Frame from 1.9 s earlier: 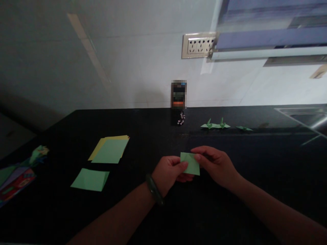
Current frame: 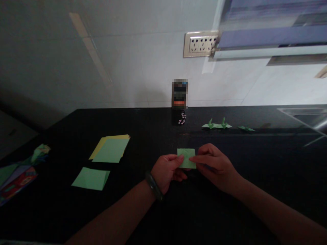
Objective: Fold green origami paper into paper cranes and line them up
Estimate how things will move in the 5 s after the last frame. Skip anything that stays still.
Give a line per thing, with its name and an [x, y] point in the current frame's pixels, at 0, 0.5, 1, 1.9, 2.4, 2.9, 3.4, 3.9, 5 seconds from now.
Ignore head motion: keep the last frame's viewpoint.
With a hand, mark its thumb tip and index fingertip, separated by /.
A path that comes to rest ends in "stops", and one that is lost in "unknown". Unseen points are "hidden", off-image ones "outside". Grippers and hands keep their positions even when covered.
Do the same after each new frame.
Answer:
small folded green origami paper: [186, 158] [189, 157] [190, 157] [189, 157] [190, 158] [193, 158] [192, 158] [189, 156] [189, 158]
left hand: [184, 157]/[188, 161] [188, 166]/[193, 157] [191, 167]/[196, 160] [191, 167]/[193, 172] [191, 168]/[194, 171] [189, 156]/[196, 168] [190, 163]/[193, 171] [187, 161]/[192, 169] [195, 164]/[194, 167]
right hand: [198, 164]/[190, 162] [198, 160]/[193, 161] [195, 157]/[194, 161] [194, 158]/[195, 160] [194, 156]/[199, 152] [193, 156]/[193, 151] [193, 157]/[198, 151] [193, 157]/[196, 159] [192, 158]/[196, 161]

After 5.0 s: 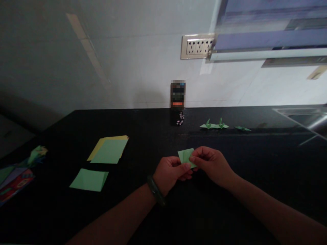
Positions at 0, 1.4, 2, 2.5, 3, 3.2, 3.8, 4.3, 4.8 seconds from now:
small folded green origami paper: [186, 158] [195, 159] [192, 157] [184, 154] [187, 152] [188, 151] [188, 154] stops
left hand: [192, 163]/[191, 167] [197, 175]/[197, 171] [178, 148]/[185, 162] [180, 154]/[180, 154] [183, 158]/[186, 154] [183, 159]/[188, 154] [188, 160]/[191, 161] [189, 162]/[191, 165] [188, 162]/[191, 168]
right hand: [190, 158]/[193, 160] [192, 156]/[199, 163] [195, 160]/[191, 160] [194, 165]/[187, 161] [196, 162]/[190, 160] [195, 160]/[192, 159] [195, 157]/[194, 159] stops

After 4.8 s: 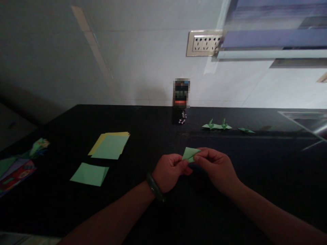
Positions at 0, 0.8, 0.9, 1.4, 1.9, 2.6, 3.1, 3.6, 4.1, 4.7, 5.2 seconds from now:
small folded green origami paper: [191, 154] [192, 155] [193, 156] [191, 159] [192, 154] [188, 160] [190, 163] [187, 164] stops
left hand: [190, 162]/[192, 168] [190, 162]/[192, 169] [190, 163]/[192, 169] [193, 168]/[192, 167] [189, 162]/[188, 164] [185, 154]/[188, 155] [188, 156]/[189, 156] [184, 155]/[185, 155] [185, 155]/[186, 157] [186, 153]/[185, 157] [180, 146]/[186, 157]
right hand: [195, 157]/[195, 161] [190, 162]/[190, 158] [190, 160]/[192, 161] [191, 160]/[194, 164] [192, 158]/[194, 161] [190, 159]/[192, 157] [193, 159]/[192, 160] [194, 166]/[187, 165] [193, 167]/[188, 166] [193, 158]/[191, 163] [186, 164]/[191, 173]

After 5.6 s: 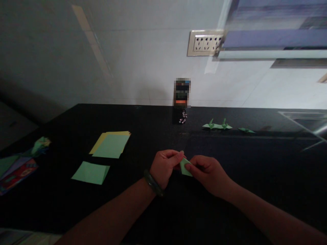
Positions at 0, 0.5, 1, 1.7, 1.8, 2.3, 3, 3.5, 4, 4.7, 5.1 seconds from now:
small folded green origami paper: [185, 167] [187, 168] [188, 164] [191, 157] [191, 158] [185, 156] [189, 162] [190, 165] stops
left hand: [186, 152]/[186, 159] [191, 157]/[189, 165] [188, 155]/[186, 161] [193, 162]/[191, 167] [194, 165]/[192, 169] [192, 162]/[190, 163] [190, 161]/[190, 160] [191, 163]/[188, 158] [189, 163]/[184, 160] [189, 163]/[188, 160] [187, 159]/[188, 156]
right hand: [187, 166]/[193, 175] [184, 167]/[190, 176] [187, 159]/[190, 167] [188, 160]/[192, 165] [188, 160]/[194, 167] [190, 158]/[189, 159] [191, 159]/[191, 161] [190, 162]/[190, 161] [193, 166]/[191, 163] [193, 164]/[192, 163] [195, 163]/[193, 165]

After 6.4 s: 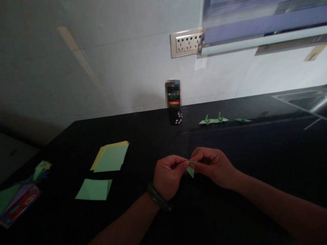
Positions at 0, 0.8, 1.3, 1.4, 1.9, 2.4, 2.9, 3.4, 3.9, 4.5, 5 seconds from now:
small folded green origami paper: [191, 168] [190, 168] [187, 164] [188, 166] [187, 163] [187, 158] [188, 161] [190, 165] [191, 170] [190, 164] [190, 169]
left hand: [190, 162]/[190, 165] [189, 161]/[190, 166] [185, 154]/[186, 162] [185, 155]/[187, 161] [185, 154]/[189, 163] [193, 163]/[186, 155] [189, 159]/[187, 158] [190, 162]/[186, 158] [189, 162]/[188, 160] [190, 160]/[189, 161] [189, 162]/[188, 165]
right hand: [190, 165]/[193, 167] [188, 163]/[191, 170] [190, 160]/[188, 161] [193, 162]/[187, 156] [193, 159]/[192, 163] [189, 160]/[192, 165] [190, 160]/[193, 162] [190, 161]/[191, 162] [194, 162]/[193, 164] [189, 163]/[189, 164] [189, 164]/[192, 167]

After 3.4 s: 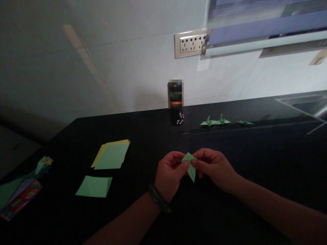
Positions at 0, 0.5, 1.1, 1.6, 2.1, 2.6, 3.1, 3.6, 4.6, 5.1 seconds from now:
small folded green origami paper: [190, 165] [192, 170] [190, 165] [190, 170] [191, 170] [189, 156] [188, 157] [188, 156] [182, 145] [186, 142]
left hand: [191, 162]/[187, 159] [189, 163]/[188, 161] [191, 161]/[190, 162] [189, 162]/[189, 165] [191, 161]/[189, 166] [193, 164]/[193, 160] [186, 157]/[185, 158] [186, 155]/[190, 158] [181, 147]/[184, 147] [187, 143]/[190, 145]
right hand: [190, 162]/[192, 163] [194, 163]/[194, 165] [190, 164]/[189, 165] [189, 165]/[192, 168] [191, 162]/[193, 168] [190, 161]/[191, 158] [193, 157]/[193, 161] [190, 166]/[192, 170] [187, 147]/[189, 153] [195, 141]/[191, 134]

